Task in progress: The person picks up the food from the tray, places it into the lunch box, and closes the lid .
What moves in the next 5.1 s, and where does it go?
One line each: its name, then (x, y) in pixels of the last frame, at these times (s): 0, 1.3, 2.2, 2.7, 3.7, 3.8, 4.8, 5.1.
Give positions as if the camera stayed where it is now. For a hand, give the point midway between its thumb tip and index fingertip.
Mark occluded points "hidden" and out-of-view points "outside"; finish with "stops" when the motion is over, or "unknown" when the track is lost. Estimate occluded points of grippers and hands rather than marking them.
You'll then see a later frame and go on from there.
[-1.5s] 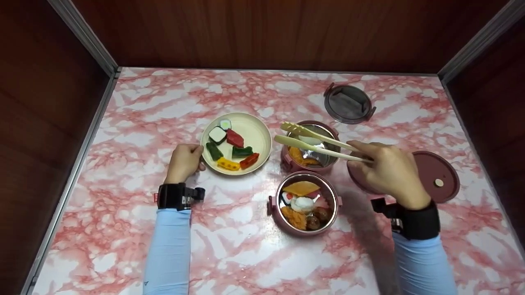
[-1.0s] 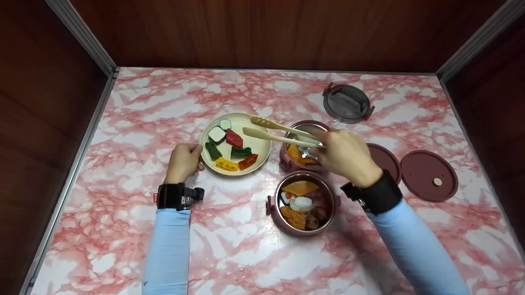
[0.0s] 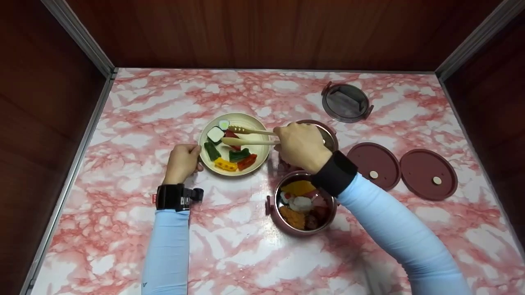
cream serving tongs: (264, 138) (352, 144) (344, 153) (347, 158) (360, 137) (361, 137) (347, 150) (327, 157)
red tuna nigiri sushi: (232, 138) (305, 121) (305, 149) (304, 148) (315, 146) stops
right hand: (284, 142) (369, 152) (364, 165) (362, 166) (375, 132) (375, 131) (368, 152) (347, 156)

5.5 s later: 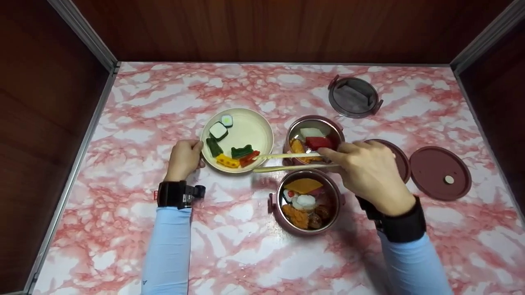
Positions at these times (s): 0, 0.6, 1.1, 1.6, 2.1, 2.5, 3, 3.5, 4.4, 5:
cream serving tongs: (312, 161) (286, 140) (296, 128) (370, 121) (373, 124) (374, 124) (372, 123) (324, 121) (275, 137) (287, 130)
red pepper slice: (249, 159) (251, 159) (252, 147) (320, 144) (326, 150) stops
right hand: (327, 154) (309, 130) (322, 122) (390, 119) (401, 119) (401, 119) (396, 121) (343, 123) (299, 129) (310, 125)

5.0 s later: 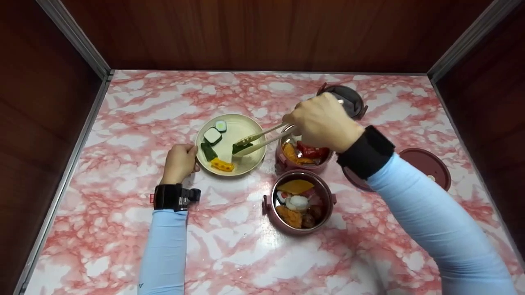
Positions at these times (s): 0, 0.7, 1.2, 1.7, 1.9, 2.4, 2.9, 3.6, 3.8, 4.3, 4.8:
cream serving tongs: (280, 132) (360, 127) (360, 136) (366, 119) (355, 114) (310, 135) (269, 153) (265, 161) (269, 158) (281, 146) (337, 131)
green pepper slice: (242, 147) (306, 146) (312, 159) stops
yellow pepper slice: (222, 165) (222, 165) (222, 165) (222, 165) (222, 165) (222, 165) (222, 165) (221, 164) (227, 159) (234, 141) (279, 118)
right hand: (301, 127) (374, 125) (374, 132) (379, 118) (369, 113) (322, 134) (289, 155) (291, 161) (295, 157) (307, 151) (362, 139)

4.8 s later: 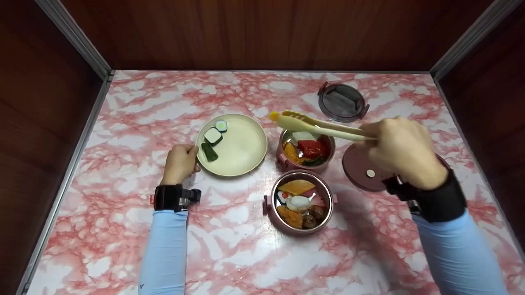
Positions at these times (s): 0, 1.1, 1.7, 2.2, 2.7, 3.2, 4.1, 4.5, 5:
cream serving tongs: (338, 131) (343, 149) (340, 147) (329, 136) (303, 123) (261, 131) (247, 140) (259, 131) (255, 134)
yellow pepper slice: (280, 118) (299, 144) stops
right hand: (364, 139) (370, 162) (372, 161) (352, 145) (327, 131) (282, 137) (269, 140) (282, 133) (275, 126)

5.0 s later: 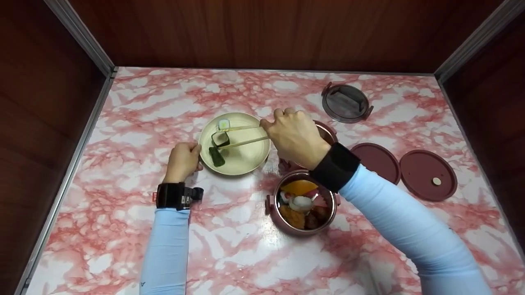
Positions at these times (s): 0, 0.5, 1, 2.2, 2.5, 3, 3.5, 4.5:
cream serving tongs: (258, 134) (253, 132) (257, 130) (265, 125) (279, 126) (298, 128) (361, 133) (362, 145)
large white-topped sushi roll: (221, 139) (217, 135) (218, 132) (231, 120) (237, 123) (243, 123) (300, 124) (314, 137)
small cucumber sushi roll: (224, 125) (224, 125) (231, 122) (242, 123) stops
right hand: (279, 126) (273, 126) (276, 124) (288, 129) (299, 127) (314, 127) (381, 133) (384, 150)

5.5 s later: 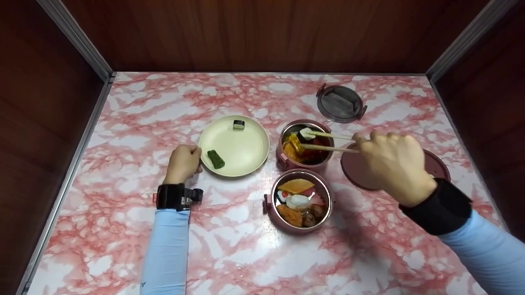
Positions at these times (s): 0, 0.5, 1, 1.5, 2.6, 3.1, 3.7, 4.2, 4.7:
cream serving tongs: (350, 144) (336, 123) (280, 150) (258, 159) (288, 153) (275, 150) (318, 126) (358, 141) (357, 142)
green pepper slice: (216, 159) (216, 159) (216, 159) (215, 156) (240, 166) (241, 165) (261, 136) (303, 151) (303, 152)
right hand: (372, 144) (355, 124) (294, 150) (275, 161) (302, 156) (295, 145) (336, 124) (376, 139) (375, 138)

